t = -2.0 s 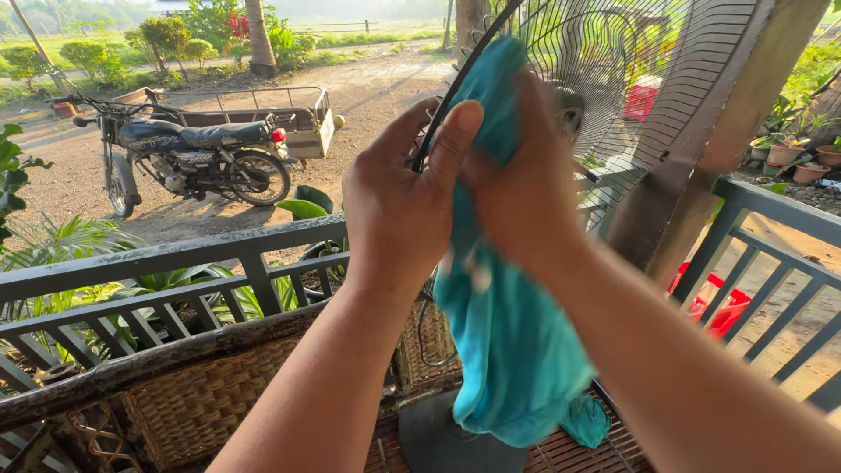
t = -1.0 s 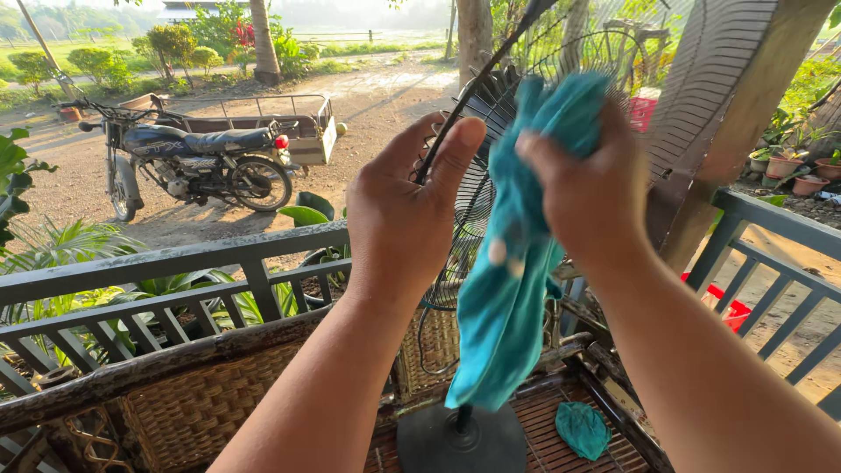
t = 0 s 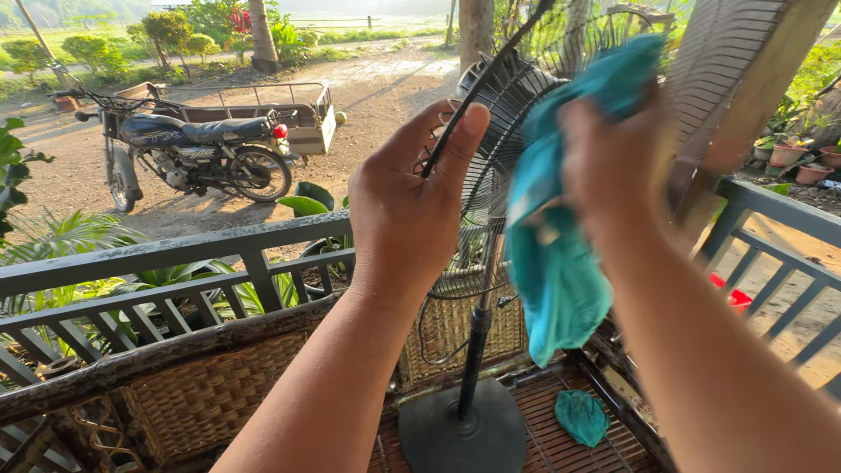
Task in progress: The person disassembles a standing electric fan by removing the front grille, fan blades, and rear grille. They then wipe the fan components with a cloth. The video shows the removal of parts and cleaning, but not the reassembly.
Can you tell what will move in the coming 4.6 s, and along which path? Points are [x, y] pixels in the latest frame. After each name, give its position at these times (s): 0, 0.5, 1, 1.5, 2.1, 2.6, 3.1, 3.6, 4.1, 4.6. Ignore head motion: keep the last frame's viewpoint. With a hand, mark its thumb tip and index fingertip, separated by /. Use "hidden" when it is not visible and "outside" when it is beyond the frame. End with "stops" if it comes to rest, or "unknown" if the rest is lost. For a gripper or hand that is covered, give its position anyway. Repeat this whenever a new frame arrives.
teal cleaning cloth: [559, 217] [540, 212] [543, 185] [466, 312] [487, 200] [520, 221] [448, 339] [503, 302] [573, 291] [459, 336]
black standing fan with rear wire grille: [532, 116] [527, 109] [525, 102] [569, 146] [575, 118] [489, 89] [561, 149] [592, 129] [564, 151] [564, 150]
left hand: [480, 122]/[451, 111] [486, 119]/[461, 112] [485, 116]/[464, 114] [488, 111]/[459, 104] [455, 105]/[470, 122] [494, 116]/[487, 107] [476, 139]/[470, 132] [470, 193]/[477, 199] [452, 179]/[458, 220] [457, 178]/[457, 223]
right hand: [580, 108]/[615, 70] [628, 64]/[657, 21] [648, 56]/outside [454, 236]/[467, 204] [492, 141]/[493, 119] [596, 33]/[572, 37] [452, 281]/[456, 239] [507, 182]/[528, 139] [610, 230]/[624, 222] [469, 286]/[473, 255]

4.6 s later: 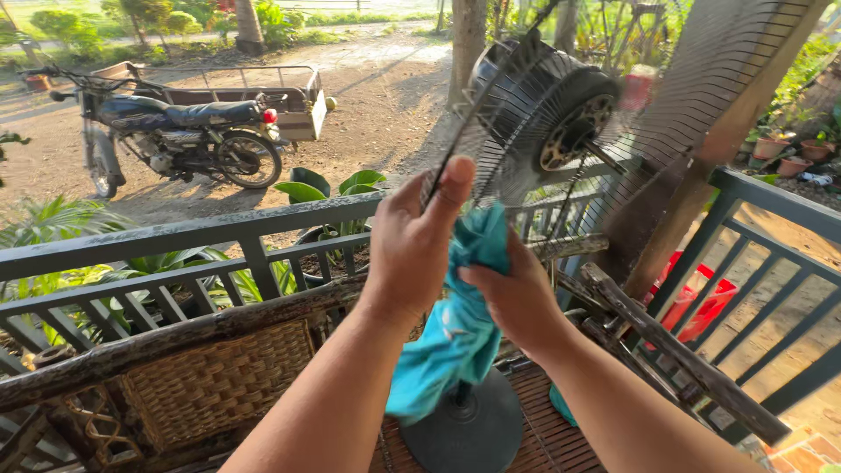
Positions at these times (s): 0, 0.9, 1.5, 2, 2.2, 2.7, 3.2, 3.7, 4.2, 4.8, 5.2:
teal cleaning cloth: [457, 322] [352, 422] outside outside outside outside outside outside [521, 399] [521, 407] [470, 326]
orange and white toothbrush: hidden hidden outside hidden hidden hidden outside outside [511, 303] [685, 213] [597, 245]
black standing fan with rear wire grille: [572, 131] [595, 126] stops
left hand: [463, 160]/[459, 208] [355, 434]/[350, 429] outside outside outside outside outside outside/[194, 470] [552, 408]/[468, 302] [532, 293]/[452, 282] [465, 222]/[465, 266]
right hand: [467, 272]/[470, 241] [340, 388]/[337, 377] outside outside outside outside outside [162, 446]/[153, 462] [493, 305]/[466, 302] [646, 220]/[603, 228] [607, 236]/[567, 249]

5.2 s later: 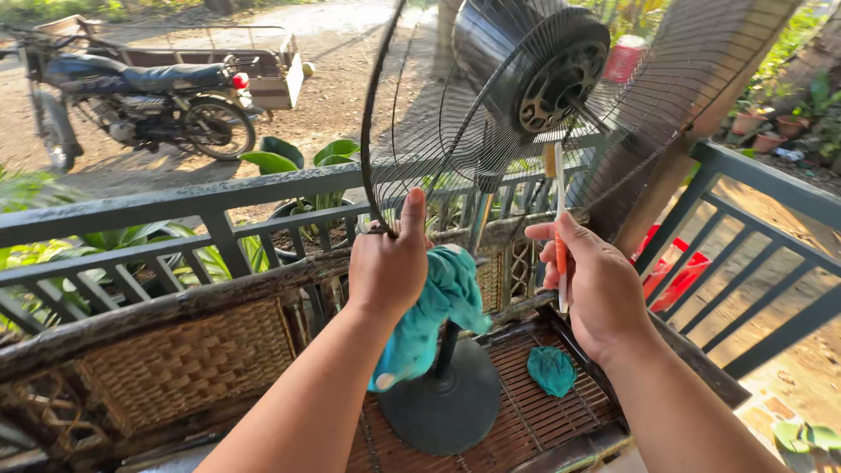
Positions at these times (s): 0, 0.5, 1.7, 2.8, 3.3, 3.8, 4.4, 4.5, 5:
teal cleaning cloth: [431, 313] [432, 319] [471, 318] [490, 324] [493, 325] [487, 328] [475, 326] [474, 328] [468, 325]
orange and white toothbrush: [560, 230] [543, 171] [555, 177] [571, 158] [557, 209] [545, 158] [517, 215] [541, 171] [524, 214]
black standing fan with rear wire grille: [555, 95] [543, 53] [563, 57] [575, 57] [595, 56] [603, 63] stops
left hand: [425, 205]/[428, 250] [420, 140]/[400, 204] [461, 212]/[453, 252] [457, 226]/[469, 247] [466, 229]/[470, 251] [453, 235]/[458, 259] [435, 230]/[442, 239] [436, 230]/[442, 242] [435, 230]/[440, 247]
right hand: [572, 219]/[533, 232] [555, 186]/[550, 180] [565, 184]/[559, 175] [559, 179]/[550, 169] [544, 209]/[531, 202] [529, 185]/[510, 169] [494, 215]/[482, 216] [508, 192]/[498, 193] [507, 210]/[492, 210]

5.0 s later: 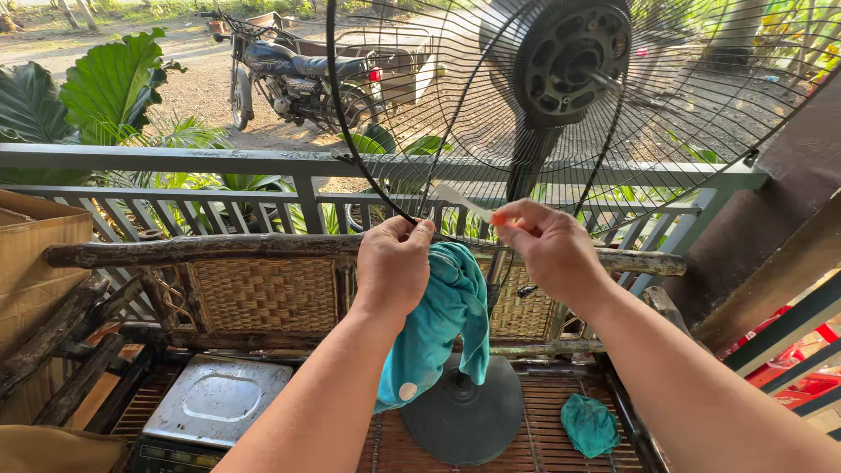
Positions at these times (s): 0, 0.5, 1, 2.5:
teal cleaning cloth: [438, 319] [430, 315] [419, 312] [392, 302]
orange and white toothbrush: [494, 218] [554, 142] [458, 174] [430, 154]
black standing fan with rear wire grille: [573, 68] [587, 72] [565, 68] [555, 62]
left hand: [429, 220]/[434, 238] [421, 203]/[421, 220] [422, 204]/[426, 220] [418, 207]/[415, 222]
right hand: [510, 218]/[497, 215] [543, 169]/[530, 161] [460, 188]/[454, 181] [450, 170]/[437, 154]

